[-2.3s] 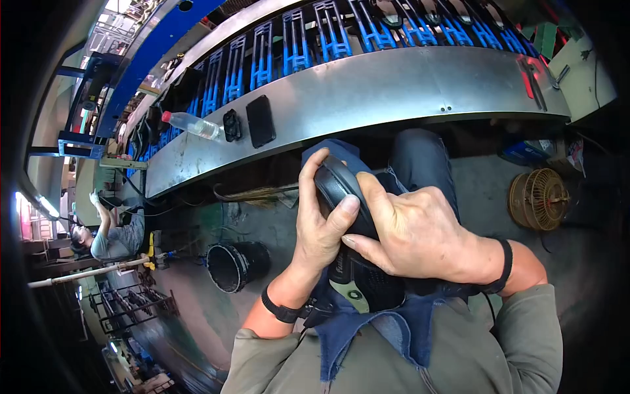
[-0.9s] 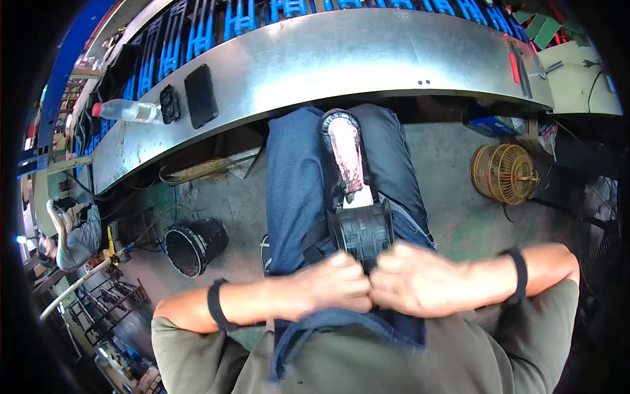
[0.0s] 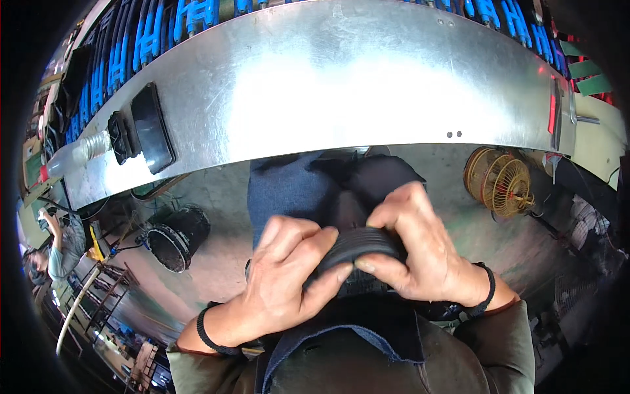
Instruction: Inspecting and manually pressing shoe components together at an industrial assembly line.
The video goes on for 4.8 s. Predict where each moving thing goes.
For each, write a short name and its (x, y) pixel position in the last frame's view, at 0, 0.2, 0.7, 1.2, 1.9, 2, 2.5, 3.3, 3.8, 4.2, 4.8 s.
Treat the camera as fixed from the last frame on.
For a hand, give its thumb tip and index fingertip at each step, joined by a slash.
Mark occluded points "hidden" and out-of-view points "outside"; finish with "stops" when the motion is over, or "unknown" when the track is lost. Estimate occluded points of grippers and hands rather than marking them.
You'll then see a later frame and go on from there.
black shoe with sole on green last: (358, 246) (358, 271) outside (328, 373) (433, 281) (403, 254) (142, 45) (132, 38) (125, 33) stops
black shoe upper on green last: outside outside outside outside outside outside outside (431, 45) (457, 70) outside (410, 313)
black rubber sole: hidden hidden hidden hidden hidden hidden hidden hidden hidden (273, 271) (252, 347)
left hand: (341, 264)/(331, 238) (353, 276)/(342, 246) outside/(369, 345) (297, 306)/(293, 247) (388, 287)/(389, 227) (371, 257)/(379, 198) (133, 25)/(123, 36) unknown
right hand: (364, 258)/(380, 216) (366, 259)/(372, 204) outside/(353, 384) (334, 315)/(360, 269) (502, 210)/(454, 205) (538, 192)/(473, 167) outside (419, 109)/(458, 89) (439, 105)/(472, 81) (470, 341)/(489, 310) (443, 285)/(403, 276)

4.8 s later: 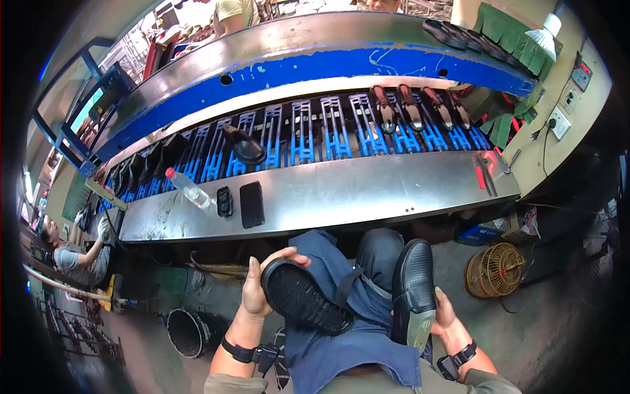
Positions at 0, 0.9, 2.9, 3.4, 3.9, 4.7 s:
black shoe upper on green last: (414, 294) (391, 314) (407, 296) (428, 289) (423, 282) (335, 314)
black rubber sole: (305, 297) (359, 294) (370, 282) (397, 270) (395, 270) (343, 284)
left hand: (251, 256)/(294, 248) (349, 279)/(378, 274) (396, 308)/(373, 261) (405, 301)/(402, 247) (399, 305)/(389, 244) (324, 288)/(307, 235)
right hand: (436, 286)/(407, 291) (412, 308)/(374, 314) (420, 288)/(384, 299) (432, 272)/(395, 269) (435, 268)/(393, 265) (343, 295)/(332, 252)

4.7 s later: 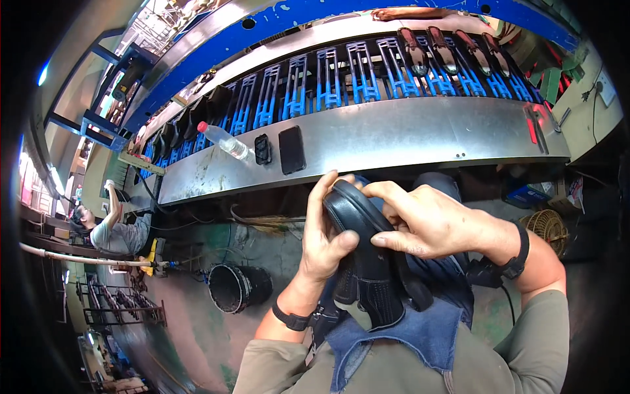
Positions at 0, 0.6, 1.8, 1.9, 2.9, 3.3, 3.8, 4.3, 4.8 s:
black shoe upper on green last: (366, 266) (368, 267) (369, 265) (372, 265) (402, 198) (405, 188) (407, 170) (411, 191) (391, 162)
black rubber sole: (379, 231) (371, 229) (370, 230) (373, 229) (406, 245) (410, 226) (411, 187) (416, 217) (384, 99)
left hand: (355, 235)/(341, 175) (362, 241)/(347, 185) (333, 198)/(349, 189) (332, 200)/(356, 192) (394, 259)/(394, 251) (400, 256)/(406, 238) (404, 189)/(400, 177) (401, 221)/(400, 187) (368, 160)/(348, 137)
right hand: (379, 245)/(367, 193) (379, 250)/(366, 197) (393, 273)/(388, 231) (401, 281)/(392, 241) (414, 252)/(417, 248) (427, 247)/(429, 229) (413, 191)/(422, 175) (426, 226)/(402, 193) (416, 142)/(408, 122)

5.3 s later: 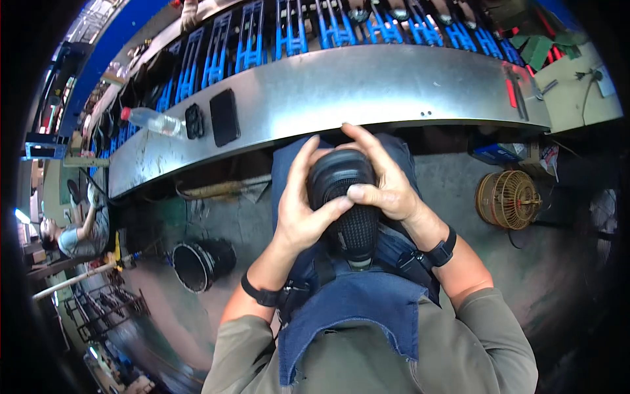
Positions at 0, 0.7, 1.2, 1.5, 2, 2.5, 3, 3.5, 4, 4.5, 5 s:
black shoe upper on green last: (348, 212) (323, 194) (410, 168) (313, 58) (212, 62) outside hidden hidden hidden hidden hidden
black rubber sole: (341, 163) (312, 151) (424, 146) (334, 55) (222, 62) outside hidden hidden hidden hidden hidden
black shoe upper on green last: (358, 9) (358, 9) (358, 9) (358, 9) outside (457, 45) (437, 38) (487, 78) hidden (435, 292) (448, 254)
black rubber sole: hidden hidden hidden hidden hidden hidden hidden (553, 17) (294, 220) stops
left hand: (347, 202)/(310, 142) (285, 164)/(292, 150) (397, 217)/(389, 168) (327, 77)/(313, 74) (231, 72)/(216, 62) outside unknown
right hand: (349, 194)/(344, 130) (384, 212)/(376, 182) (456, 146)/(424, 154) (402, 43)/(389, 49) (354, 21)/(362, 5) (421, 123)/(435, 96) (413, 107)/(421, 82) (417, 105)/(427, 82) (441, 165)/(469, 67) (431, 208)/(431, 163) (420, 188)/(417, 165)

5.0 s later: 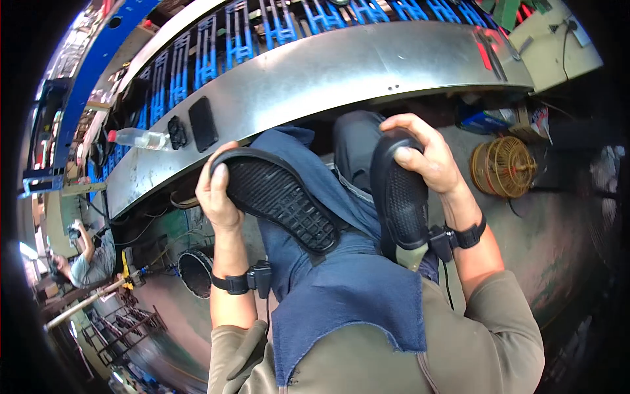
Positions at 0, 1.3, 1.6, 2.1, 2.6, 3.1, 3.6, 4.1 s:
black shoe upper on green last: (402, 197) (331, 265) (328, 260) (327, 263) (338, 250) (394, 204) (396, 209) (379, 220)
black rubber sole: (278, 200) (247, 251) (268, 235) (272, 243) (294, 229) (355, 185) (360, 164) (334, 167)
left hand: (222, 165)/(232, 145) (223, 233)/(307, 185) (230, 238)/(310, 185) (238, 258)/(314, 194) (329, 279)/(306, 199) (383, 251)/(326, 161) (361, 217)/(352, 130) (349, 179)/(338, 124)
right hand: (392, 153)/(388, 131) (376, 245)/(331, 221) (374, 240)/(331, 217) (372, 243)/(332, 222) (381, 230)/(331, 217) (416, 183)/(353, 181) (418, 176)/(357, 170) (413, 179)/(343, 183)

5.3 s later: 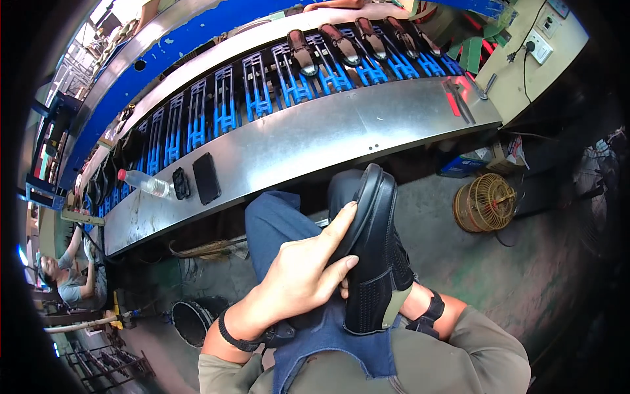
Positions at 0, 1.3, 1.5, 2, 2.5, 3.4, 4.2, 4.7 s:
black shoe upper on green last: (377, 256) (314, 273) (314, 275) (318, 277) (314, 276) (333, 230) (323, 188) (312, 163)
black rubber sole: (358, 217) (306, 225) (303, 224) (297, 229) (303, 236) (331, 219) (337, 223) (319, 172)
left hand: (351, 263)/(354, 202) (311, 248)/(265, 189) (305, 247)/(264, 197) unknown
right hand: (389, 226)/(345, 234) (313, 264)/(304, 200) (320, 245)/(298, 208) (312, 261)/(303, 211) (336, 271)/(314, 224) (320, 163)/(316, 169) (367, 235)/(355, 227) (321, 179)/(322, 160)

